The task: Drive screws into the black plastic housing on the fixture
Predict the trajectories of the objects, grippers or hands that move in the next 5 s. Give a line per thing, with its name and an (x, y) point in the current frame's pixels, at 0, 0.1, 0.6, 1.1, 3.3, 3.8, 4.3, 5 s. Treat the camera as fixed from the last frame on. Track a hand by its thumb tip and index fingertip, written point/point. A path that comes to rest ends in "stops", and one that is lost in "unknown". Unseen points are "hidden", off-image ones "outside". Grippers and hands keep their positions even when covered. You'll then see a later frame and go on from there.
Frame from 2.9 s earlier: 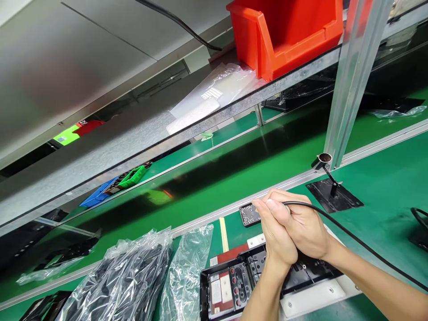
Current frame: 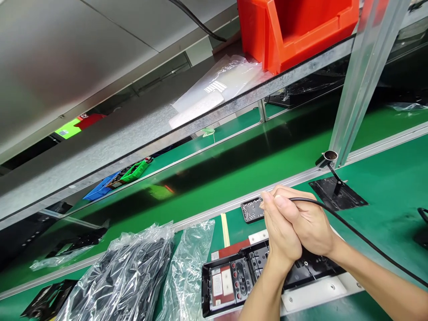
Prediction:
left hand: (274, 200)/(290, 193) (275, 202)/(287, 192) (270, 201)/(288, 198) (278, 212)/(273, 186) (268, 196)/(291, 207) unknown
right hand: (276, 197)/(275, 219) (276, 197)/(276, 220) (275, 197)/(279, 220) (275, 197)/(267, 217) (275, 197)/(272, 218) (275, 197)/(272, 220) stops

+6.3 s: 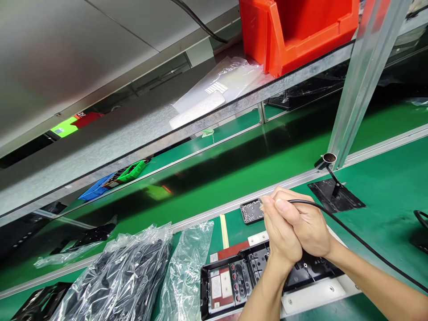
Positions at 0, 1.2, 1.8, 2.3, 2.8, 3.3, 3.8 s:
yellow-handled corded tool: (290, 210) (290, 210) (290, 210) (291, 211) (290, 225) (287, 225) (285, 227)
left hand: (273, 204)/(285, 206) (277, 204)/(284, 197) (280, 203)/(284, 204) unknown
right hand: (276, 201)/(277, 223) (275, 199)/(271, 221) (276, 200)/(274, 223) (278, 199)/(274, 222) (280, 201)/(257, 204) (281, 195)/(286, 218) (288, 200)/(291, 218)

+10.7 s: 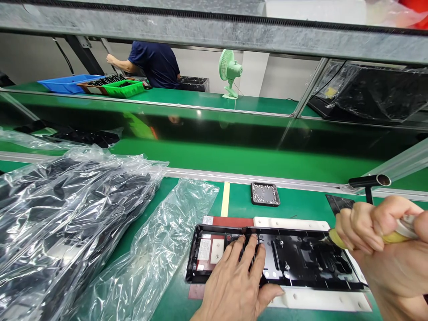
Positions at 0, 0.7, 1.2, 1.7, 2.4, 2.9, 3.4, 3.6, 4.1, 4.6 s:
yellow-handled corded tool: (366, 235) (366, 235) (365, 235) (365, 235) (371, 236) (372, 236) (373, 237) (375, 236) (372, 235) (376, 236)
left hand: (282, 291)/(264, 246) (281, 291)/(264, 247) (282, 290)/(264, 246) (279, 291)/(264, 245) (274, 286)/(264, 246) (274, 283)/(264, 247) stops
right hand: (412, 214)/(388, 234) (405, 210)/(386, 232) (404, 215)/(387, 232) (413, 204)/(387, 231) (412, 203)/(387, 232) (406, 202)/(388, 231) (408, 203)/(390, 233) (414, 206)/(398, 238) (399, 198)/(390, 231) (408, 204)/(404, 239)

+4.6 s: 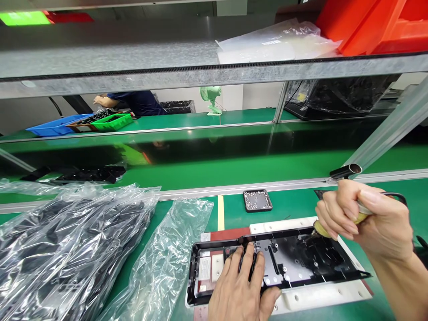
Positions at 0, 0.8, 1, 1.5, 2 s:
yellow-handled corded tool: (340, 221) (367, 230) (354, 245) (325, 258) (314, 258)
right hand: (355, 189)/(359, 219) (427, 194)/(397, 227) (401, 204)/(381, 246) (359, 213)/(343, 254) (329, 218)/(331, 258)

